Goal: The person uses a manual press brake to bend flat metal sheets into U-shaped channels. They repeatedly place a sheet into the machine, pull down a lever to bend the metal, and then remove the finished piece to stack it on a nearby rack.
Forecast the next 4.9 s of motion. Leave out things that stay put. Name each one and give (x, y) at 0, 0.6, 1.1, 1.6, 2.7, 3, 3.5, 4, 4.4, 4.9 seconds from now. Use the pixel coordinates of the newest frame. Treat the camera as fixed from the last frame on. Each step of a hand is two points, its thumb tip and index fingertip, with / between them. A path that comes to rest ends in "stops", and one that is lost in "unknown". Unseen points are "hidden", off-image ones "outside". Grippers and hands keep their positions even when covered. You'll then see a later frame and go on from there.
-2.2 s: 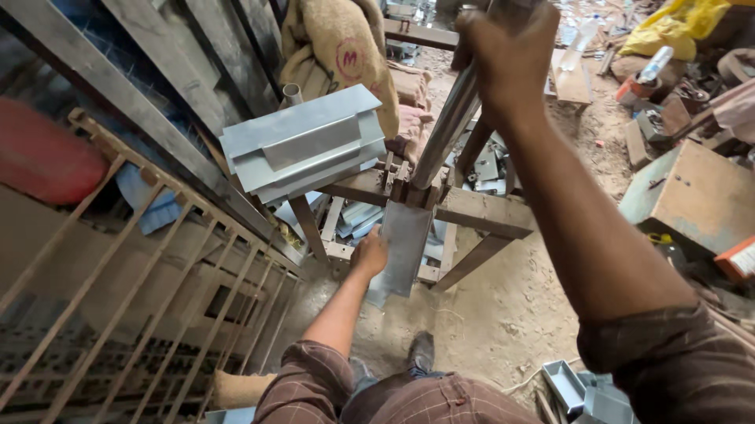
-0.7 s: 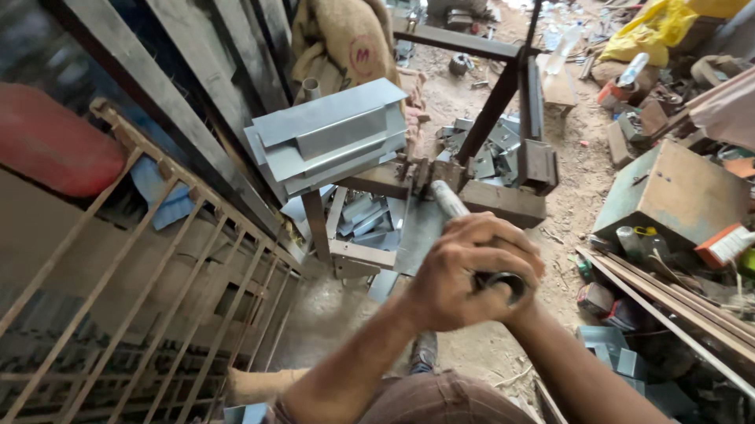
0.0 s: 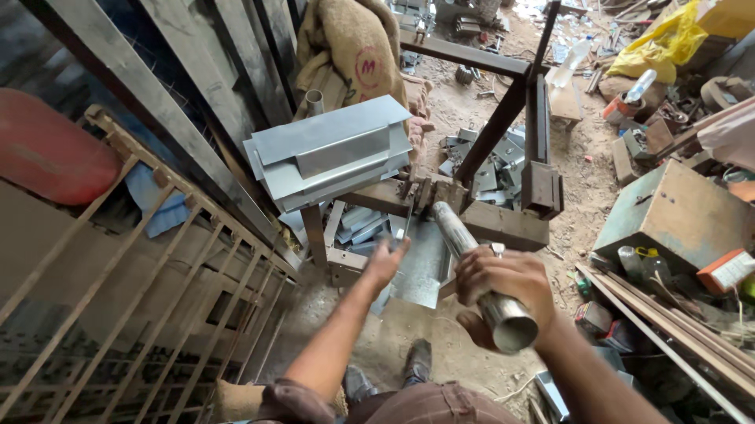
steel pipe lever of the press brake: (473, 261) (470, 230) (505, 104) (483, 87) (486, 88) (482, 82) (482, 82) (480, 95) (476, 100) (474, 104)
galvanized sheet metal channel: (422, 261) (417, 264) (422, 261) (425, 241) (421, 249) (419, 256) (422, 256) (395, 241) (367, 281) (372, 291)
left hand: (408, 237)/(395, 234) (401, 242)/(406, 244) (393, 251)/(393, 233) (430, 234)/(402, 204) (392, 229)/(402, 212) (375, 239)/(400, 226) (379, 250)/(398, 239) (365, 248)/(366, 221) (315, 270)/(384, 248) (334, 294)/(369, 284)
right hand: (456, 304)/(467, 298) (467, 241)/(476, 252) (548, 9)/(547, 16) outside outside outside outside outside/(503, 18) outside/(500, 21) outside/(502, 19)

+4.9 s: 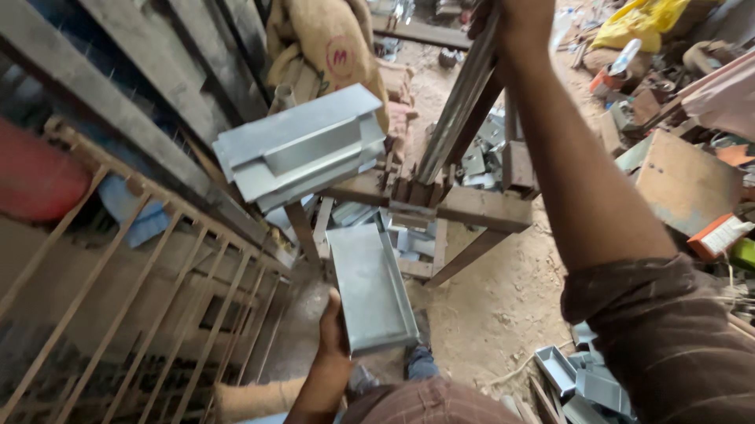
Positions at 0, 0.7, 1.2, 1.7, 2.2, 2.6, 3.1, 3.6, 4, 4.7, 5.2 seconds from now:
steel pipe lever of the press brake: (462, 90) (464, 86) (476, 77) (469, 72) (463, 72) (468, 70) (467, 68) (468, 72) (473, 66) (485, 62) (482, 68)
galvanized sheet metal channel: (370, 287) (383, 277) (395, 275) (406, 258) (408, 258) (410, 262) (410, 261) (412, 243) (413, 239) stops
left hand: (332, 294)/(366, 280) (350, 276)/(366, 267) (370, 269)/(373, 256) (386, 256)/(383, 239) (388, 257)/(385, 238) (392, 261)/(390, 242) (392, 260)/(386, 239) (397, 228)/(387, 213) stops
right hand: outside outside outside (465, 12)/(476, 15) (467, 8)/(480, 10) (474, 1)/outside (470, 4)/(501, 4) (472, 5)/(485, 12) (475, 6)/(487, 16) (478, 21)/(490, 27) (465, 46)/(476, 53)

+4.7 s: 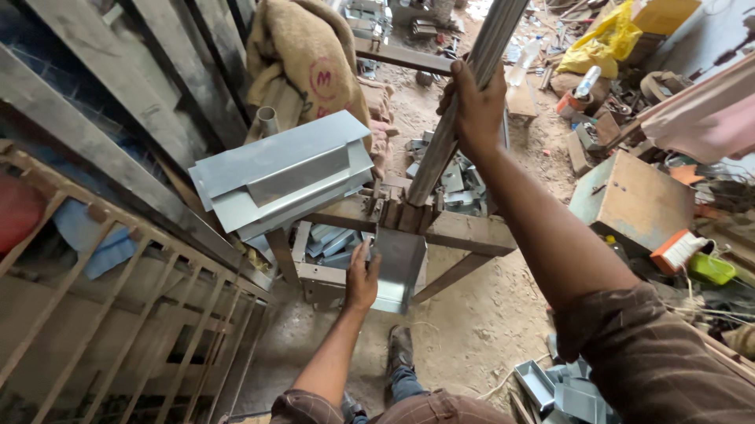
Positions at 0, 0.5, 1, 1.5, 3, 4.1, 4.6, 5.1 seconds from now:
steel pipe lever of the press brake: (462, 100) (460, 106) (448, 106) (449, 104) (462, 213) (432, 266) (435, 268) (444, 292)
galvanized sheet metal channel: (396, 270) (395, 267) (391, 266) (391, 267) (401, 263) (403, 255) (401, 255) (394, 281)
left hand: (379, 255)/(368, 238) (377, 253)/(370, 239) (373, 251)/(367, 239) (372, 251)/(367, 239) (555, 246)/(523, 235) (384, 226)/(387, 233) (399, 216)/(386, 224) (449, 307)/(459, 315)
right hand: (455, 62)/(466, 67) (442, 85)/(453, 91) (438, 68)/(450, 77) (441, 67)/(452, 75) (437, 215)/(426, 188) (507, 363)/(480, 324) (486, 354)/(466, 328) (471, 415)/(466, 386)

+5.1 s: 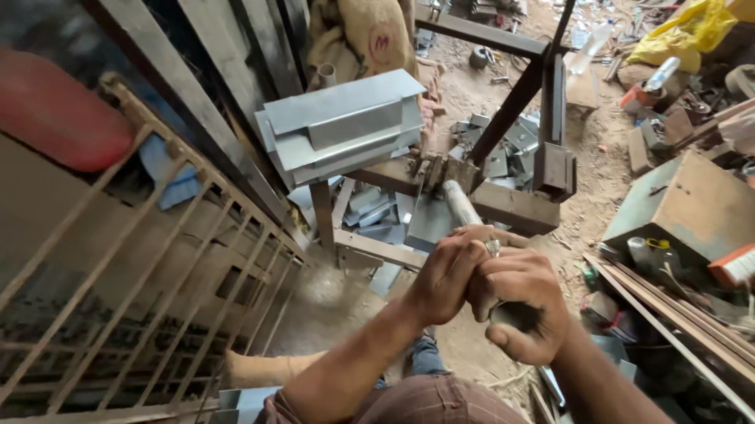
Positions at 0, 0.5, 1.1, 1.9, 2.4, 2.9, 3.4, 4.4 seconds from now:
steel pipe lever of the press brake: (477, 233) (509, 202) (527, 67) (497, 46) (495, 45) (500, 43) (461, 244) (596, 243)
galvanized sheet metal channel: (429, 224) (430, 236) (435, 213) (435, 198) (442, 191) (362, 243) (332, 233) (566, 275)
left hand: (480, 250)/(487, 262) (444, 282)/(448, 249) (457, 263)/(441, 248) (459, 234)/(438, 234) (466, 215)/(444, 226) (319, 253)/(319, 253) (218, 230)/(258, 217) (570, 311)/(563, 257)
right hand: (491, 331)/(488, 317) (554, 259)/(536, 235) outside outside outside outside (450, 333)/(437, 316) (595, 289)/(563, 276)

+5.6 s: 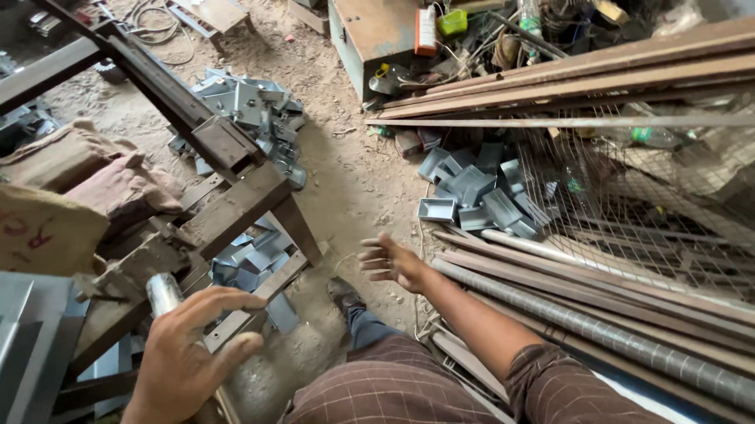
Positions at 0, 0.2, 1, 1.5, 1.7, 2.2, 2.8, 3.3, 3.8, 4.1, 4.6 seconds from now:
steel pipe lever of the press brake: (189, 359) (189, 359) outside outside outside outside (60, 149) (66, 141) (59, 141) stops
galvanized sheet metal channel: (18, 336) (18, 336) outside outside outside outside outside (230, 376) (228, 348) (244, 362) (234, 352)
left hand: (264, 335)/(256, 303) (253, 313)/(245, 303) outside outside outside outside outside (211, 399)/(196, 362) (211, 377)/(189, 342) (229, 384)/(205, 356) (207, 364)/(188, 341)
right hand: (384, 234)/(363, 245) (382, 233)/(361, 236) outside outside outside outside outside outside outside stops

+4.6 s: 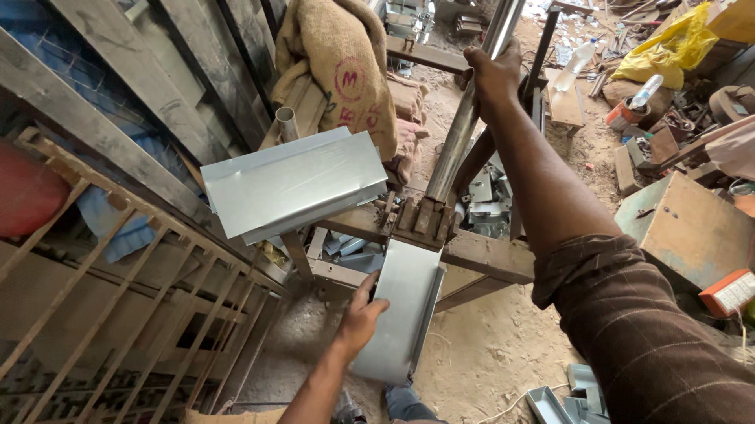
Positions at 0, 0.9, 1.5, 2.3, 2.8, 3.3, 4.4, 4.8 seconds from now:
steel pipe lever of the press brake: (470, 104) (474, 102) (478, 103) (478, 104) (478, 107) (478, 111) stops
galvanized sheet metal channel: (399, 312) (404, 289) (404, 283) (404, 281) (403, 277) (402, 277) (403, 275) (398, 271)
left hand: (384, 301)/(381, 272) (388, 268)/(387, 254) (387, 264)/(386, 254) (389, 265)/(387, 253) (389, 262)/(385, 251) (387, 260)/(382, 248) (388, 259)/(384, 248) (386, 262)/(377, 245)
right hand: (469, 53)/(496, 36) (471, 54)/(505, 33) (474, 63)/(534, 37) (473, 57)/(525, 33) (476, 64)/(548, 36) (469, 80)/(541, 53) (475, 79)/(537, 48) (461, 95)/(490, 82)

